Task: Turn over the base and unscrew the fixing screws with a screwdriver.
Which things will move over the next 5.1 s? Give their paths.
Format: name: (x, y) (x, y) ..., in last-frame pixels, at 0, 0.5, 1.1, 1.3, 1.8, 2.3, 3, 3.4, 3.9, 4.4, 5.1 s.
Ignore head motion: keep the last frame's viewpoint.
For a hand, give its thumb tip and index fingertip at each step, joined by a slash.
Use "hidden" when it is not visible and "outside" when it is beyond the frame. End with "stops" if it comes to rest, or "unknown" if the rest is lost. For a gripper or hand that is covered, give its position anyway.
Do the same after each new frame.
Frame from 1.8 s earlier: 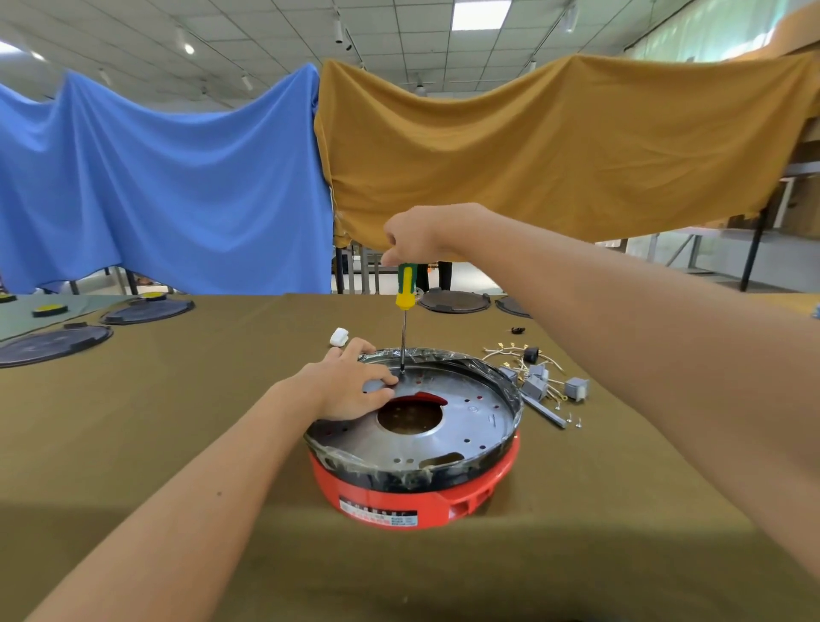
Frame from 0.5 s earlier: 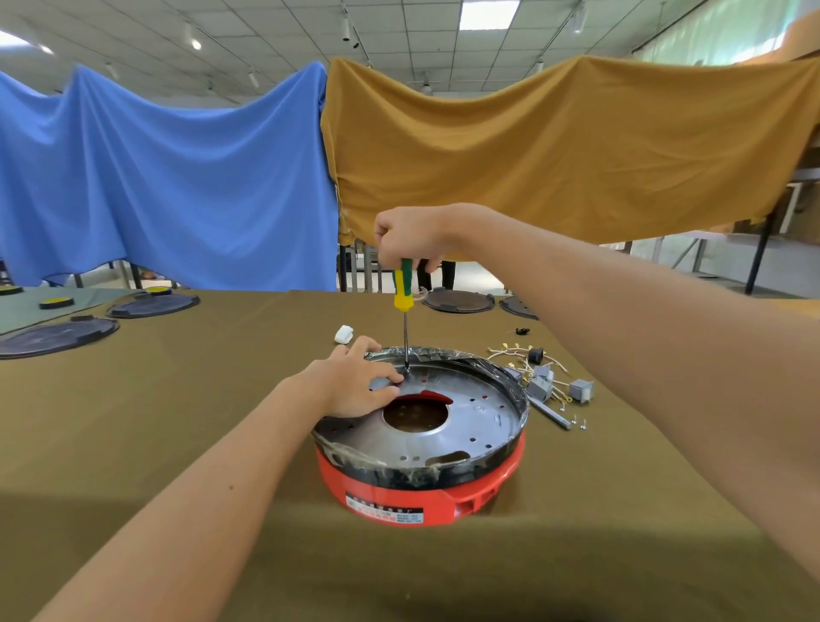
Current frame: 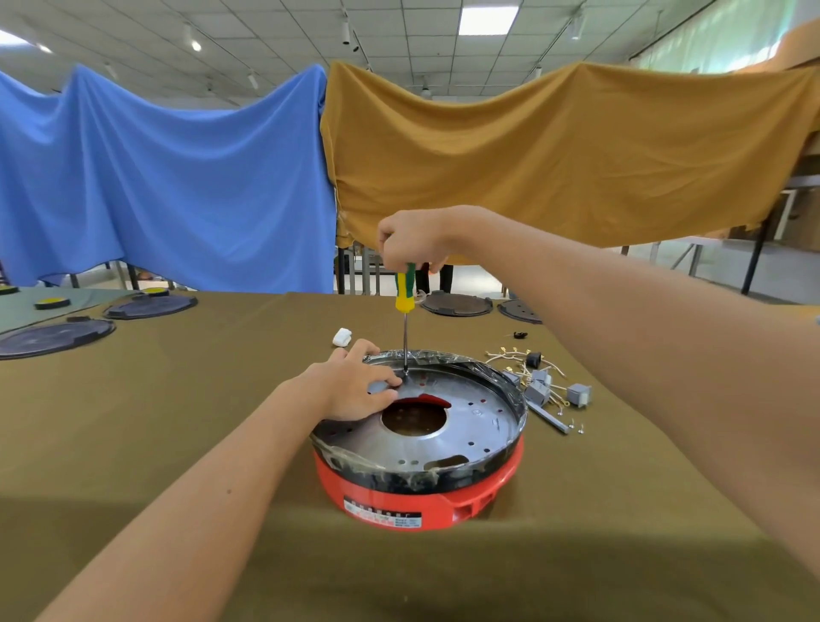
green and yellow screwdriver: (405, 301) (410, 302) (416, 302) (412, 301) (414, 302) (415, 302) (416, 303) (414, 303) (419, 304) (440, 302) (495, 332)
left hand: (397, 392)/(399, 384) (396, 392)/(400, 385) (396, 392)/(400, 385) (396, 393)/(399, 384) (397, 393)/(400, 384) (395, 392)/(400, 384) (395, 392)/(400, 384) (396, 392)/(399, 384) (396, 393)/(400, 384) (397, 392)/(401, 384) (405, 361)/(401, 360)
right hand: (396, 267)/(390, 261) (393, 266)/(402, 257) (381, 247)/(427, 249) (410, 265)/(404, 260) (414, 266)/(402, 261) (422, 268)/(405, 265) (387, 254)/(416, 250) (388, 261)/(410, 255) (394, 265)/(417, 259) (453, 278)/(442, 260) (521, 320)/(529, 309)

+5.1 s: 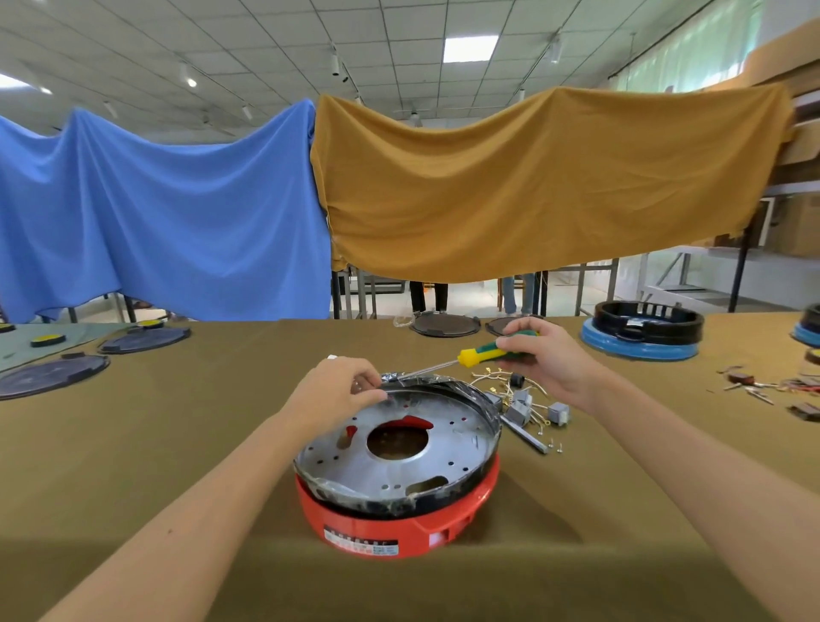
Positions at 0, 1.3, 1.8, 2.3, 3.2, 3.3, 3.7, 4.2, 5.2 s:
green and yellow screwdriver: (471, 357) (515, 352) (531, 348) (516, 355) (554, 400) (537, 405) (527, 355) (523, 394) (622, 361)
round metal plate with black rim: (398, 445) (398, 445) (398, 445) (398, 445) (398, 445) (398, 445) (402, 393) (358, 375) (335, 407)
red plastic base ring: (398, 528) (398, 528) (398, 528) (398, 528) (398, 528) (398, 528) (407, 468) (411, 441) (524, 397)
left hand: (386, 389)/(382, 388) (388, 380)/(393, 399) (467, 376)/(477, 390) (474, 385)/(490, 401) (332, 406)/(319, 384) (313, 428)/(300, 425) (314, 413)/(325, 411) (291, 402)/(298, 388) (329, 417)/(277, 394)
right hand: (496, 345)/(503, 334) (541, 347)/(538, 357) (484, 379)/(506, 375) (487, 383)/(500, 377) (514, 417)/(526, 425) (496, 422)/(507, 430) (483, 371)/(496, 374) (489, 419)/(493, 414) (603, 369)/(602, 376)

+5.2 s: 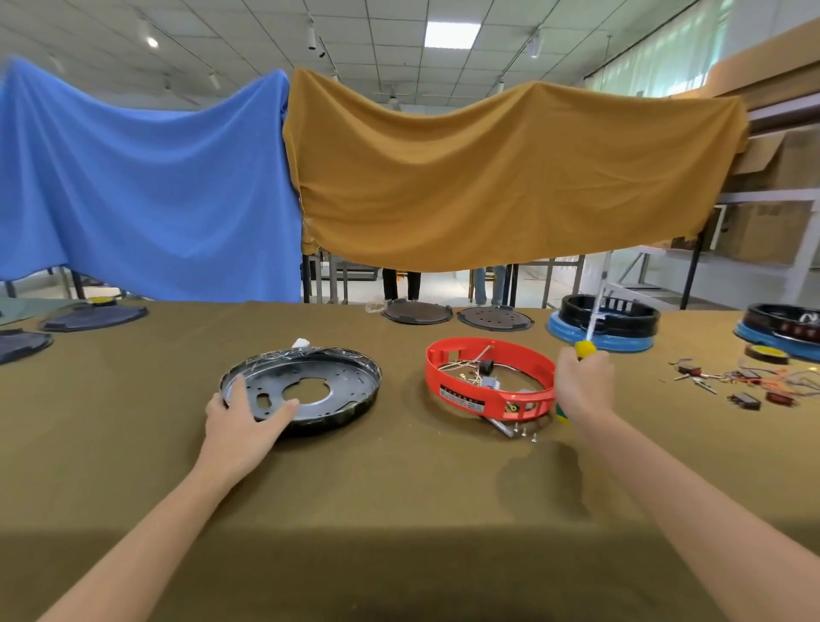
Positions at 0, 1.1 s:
green and yellow screwdriver: (586, 349) (427, 423)
left hand: (296, 400)/(241, 376) (287, 425)/(270, 394)
right hand: (568, 357)/(567, 364) (470, 440)/(477, 436)

